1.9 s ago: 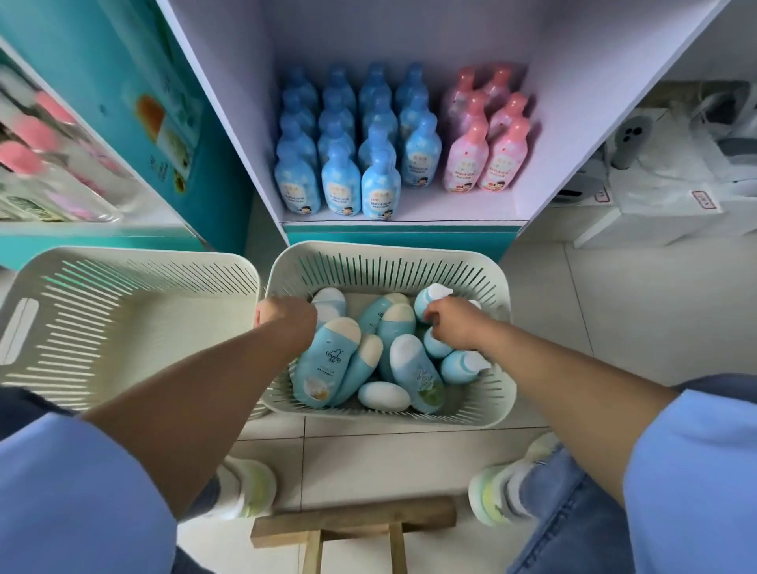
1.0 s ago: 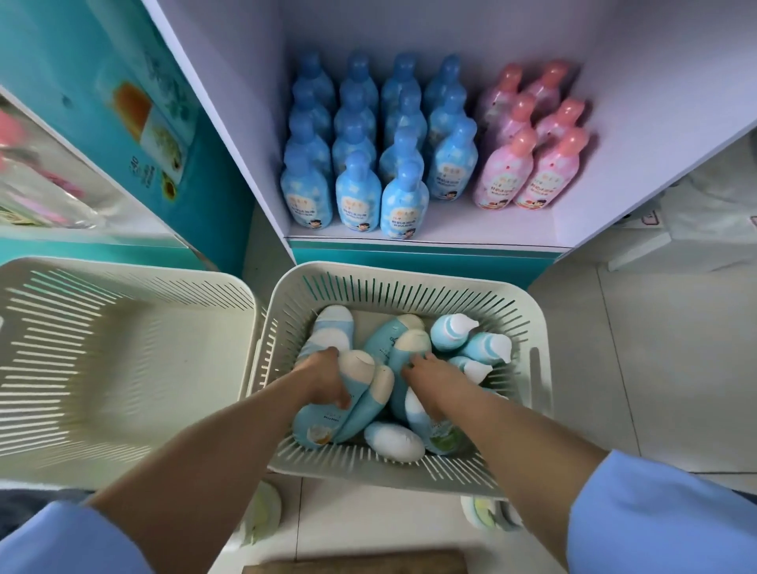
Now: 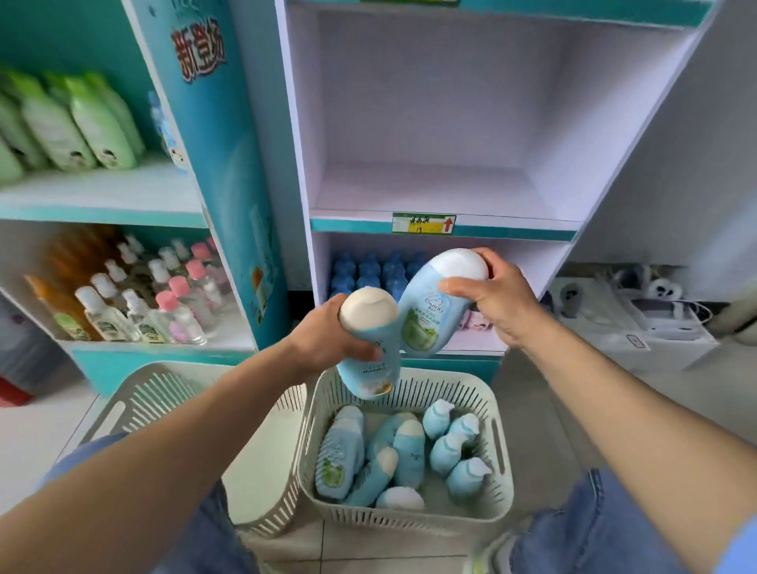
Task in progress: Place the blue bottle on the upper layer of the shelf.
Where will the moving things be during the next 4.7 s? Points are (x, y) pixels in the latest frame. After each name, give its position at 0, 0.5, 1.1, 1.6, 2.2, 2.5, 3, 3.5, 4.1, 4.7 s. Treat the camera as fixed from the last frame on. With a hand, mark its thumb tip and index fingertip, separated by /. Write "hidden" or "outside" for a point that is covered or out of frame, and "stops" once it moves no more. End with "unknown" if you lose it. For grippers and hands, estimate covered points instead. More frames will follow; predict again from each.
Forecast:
blue bottle with white cap and green label: (438, 302) (410, 143) (364, 123) (350, 123) (351, 130) (350, 128) (345, 117) stops
blue bottle with cream cap: (369, 343) (368, 326) (336, 185) (336, 153) (343, 153) (348, 151) (381, 134) (414, 116) (398, 126) (400, 129)
left hand: (386, 363)/(368, 318) (379, 343)/(367, 307) (352, 212)/(345, 169) (353, 188)/(343, 143) (359, 187)/(350, 141) (364, 185)/(353, 138) (401, 150)/(376, 113) (363, 114)/(372, 96) (347, 134)/(369, 121) (399, 247)/(414, 238)
right hand: (438, 287)/(452, 257) (403, 127)/(419, 89) (344, 110)/(360, 78) (334, 105)/(351, 78) (353, 155)/(364, 137) (358, 147)/(369, 137) (405, 159)/(373, 133) (407, 146)/(413, 116) (389, 151)/(407, 130) (428, 220)/(422, 206)

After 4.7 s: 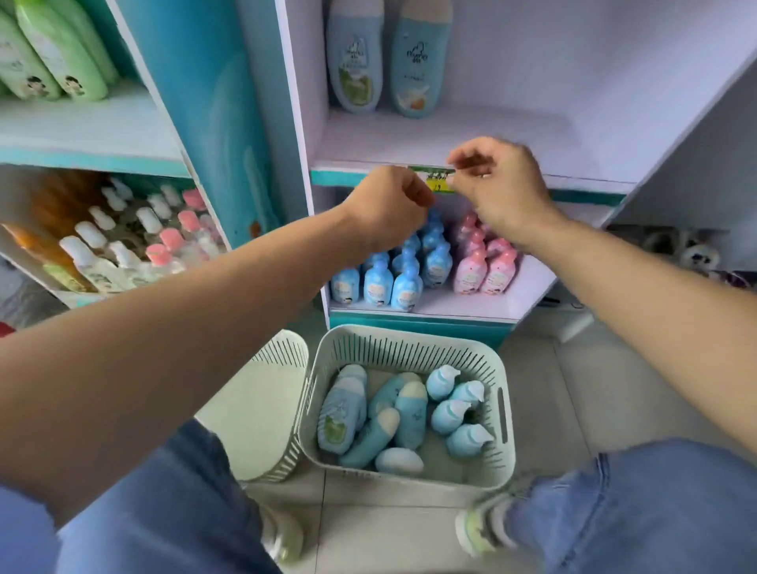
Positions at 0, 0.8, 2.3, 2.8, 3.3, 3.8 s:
blue bottle with cream cap: (371, 438) (371, 438) (390, 379) (384, 375) (412, 353) (481, 290)
blue bottle with white cap and green label: (342, 415) (342, 415) (345, 418) (344, 411) (367, 373) (401, 338)
left hand: (414, 214)/(433, 203) (359, 361)/(368, 363) (358, 418)/(340, 378) (351, 419)/(345, 383) (372, 383)/(372, 341) (405, 343)/(386, 287)
right hand: (451, 180)/(445, 162) (387, 406)/(396, 407) (388, 376)/(391, 374) (385, 385)/(392, 374) (411, 359)/(422, 350) (484, 263)/(500, 241)

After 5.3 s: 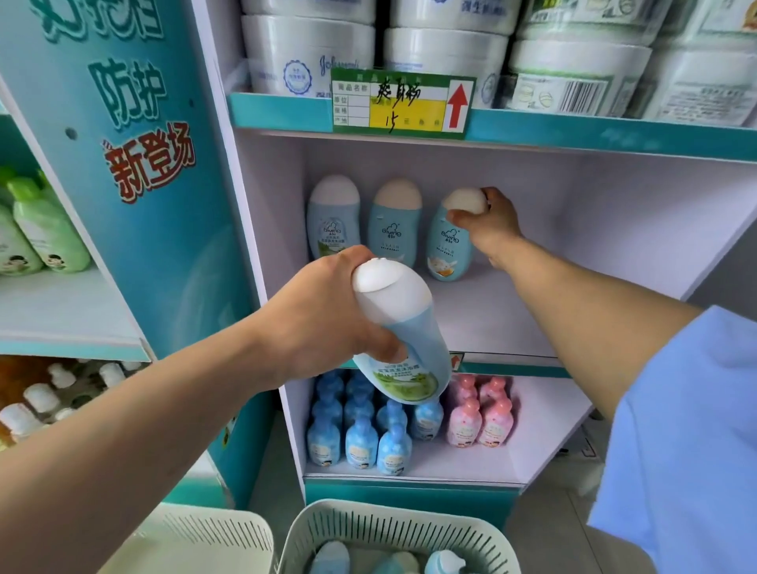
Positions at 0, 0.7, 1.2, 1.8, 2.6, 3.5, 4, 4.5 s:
blue bottle with cream cap: (453, 234) (453, 219) stops
blue bottle with white cap and green label: (400, 331) (419, 318) (392, 240) (337, 239) stops
left hand: (411, 356)/(397, 291) (433, 342)/(413, 269) (347, 249)/(353, 224) (316, 300)/(341, 296) (354, 324)/(384, 319) (361, 568)/(375, 563) outside outside
right hand: (447, 212)/(468, 198) (443, 303)/(418, 285) (377, 270)/(395, 235) (324, 263)/(343, 241) (416, 257)/(418, 244) outside (451, 557)/(447, 530) outside/(442, 563)

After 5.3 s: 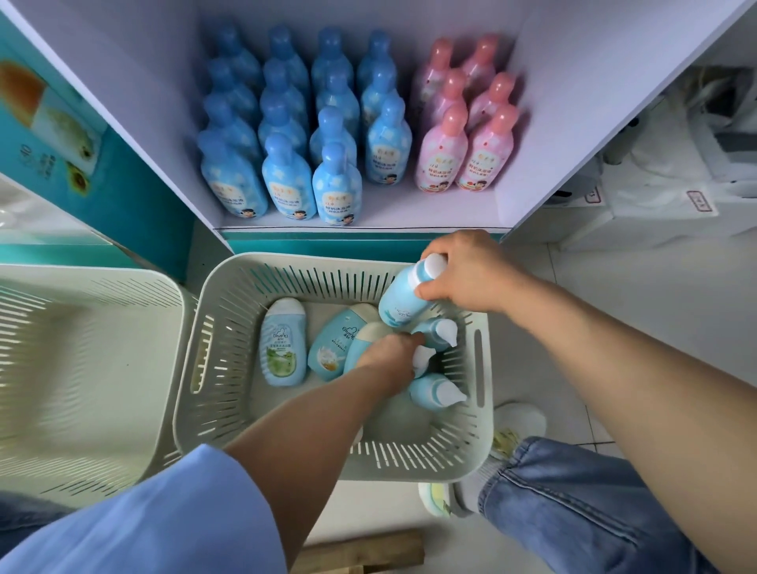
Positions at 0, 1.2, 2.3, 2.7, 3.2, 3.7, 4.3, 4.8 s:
blue pump bottle: (409, 292) hidden hidden hidden outside outside hidden hidden
blue pump bottle: (415, 360) (309, 383) hidden hidden hidden hidden hidden hidden
left hand: (415, 364)/(421, 344) (315, 369)/(293, 296) unknown

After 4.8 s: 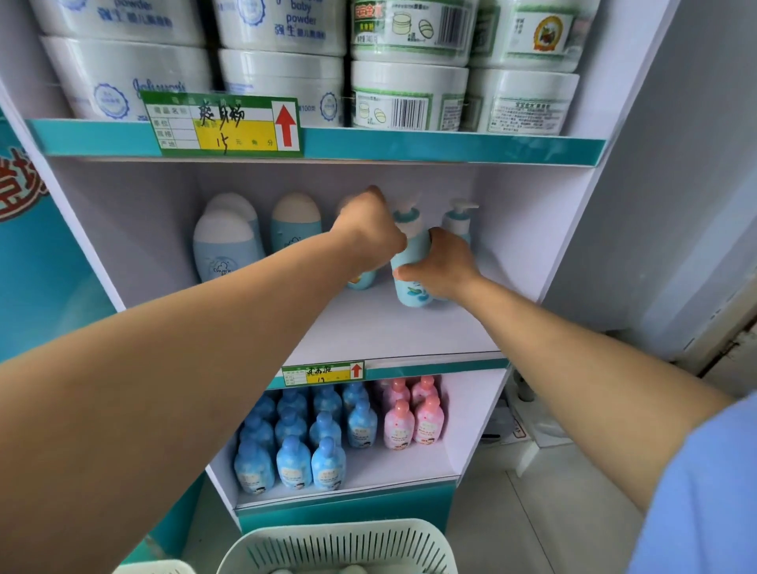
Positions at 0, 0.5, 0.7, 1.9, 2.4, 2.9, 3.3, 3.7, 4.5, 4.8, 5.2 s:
blue pump bottle: (410, 257) (397, 247) stops
blue pump bottle: outside outside outside outside outside outside (402, 554) (397, 546) (399, 439) (414, 377) (464, 279)
blue pump bottle: outside outside outside outside outside outside outside outside outside (335, 539) (341, 505)
left hand: (398, 237)/(384, 214) (359, 263)/(369, 267) (361, 272)/(377, 274) outside outside outside outside outside (333, 566)/(304, 572) (334, 465)/(300, 477) (348, 420)/(301, 415)
right hand: (392, 271)/(413, 251) (380, 253)/(403, 246) (407, 260)/(421, 251) (409, 573)/(401, 573) outside/(418, 573) (424, 573)/(418, 559) (418, 545)/(406, 523) (410, 545)/(397, 516) (407, 453)/(416, 419) (412, 362)/(428, 327) (466, 249)/(484, 204)

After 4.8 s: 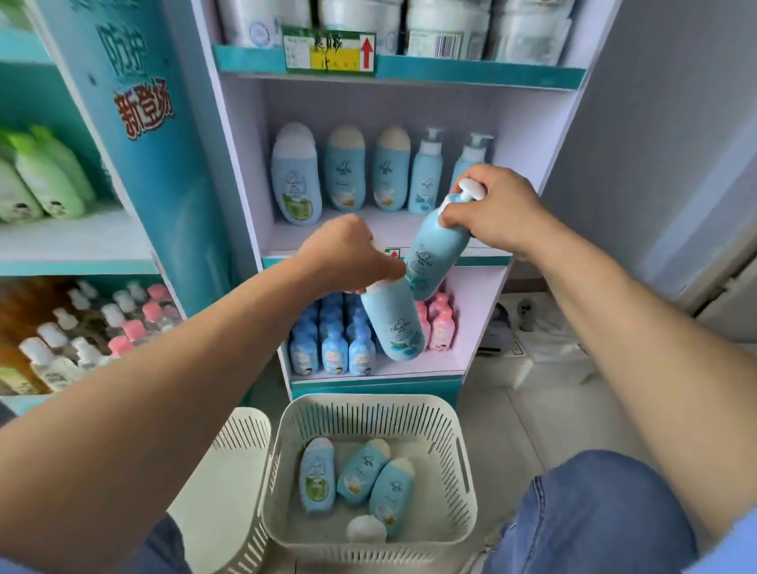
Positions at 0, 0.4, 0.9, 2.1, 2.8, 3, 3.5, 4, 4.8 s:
blue pump bottle: (439, 246) (479, 177) (481, 185) (480, 185) (480, 185) (480, 185) (480, 185) hidden hidden
blue pump bottle: (393, 310) (400, 277) (406, 249) (400, 252) (429, 175) (431, 182) (427, 181) hidden hidden
left hand: (394, 266)/(371, 277) (407, 228)/(376, 233) (412, 208)/(383, 208) (406, 195)/(383, 211) (383, 178)/(393, 181) (373, 184)/(385, 187) (367, 278)/(375, 285) (332, 432)/(330, 438) (314, 445)/(310, 449)
right hand: (442, 212)/(453, 196) (481, 144)/(495, 114) (479, 153)/(496, 129) (395, 273)/(393, 235) (413, 184)/(438, 168) (416, 188)/(443, 175) (398, 236)/(394, 219) (369, 430)/(363, 429) (352, 451)/(363, 458)

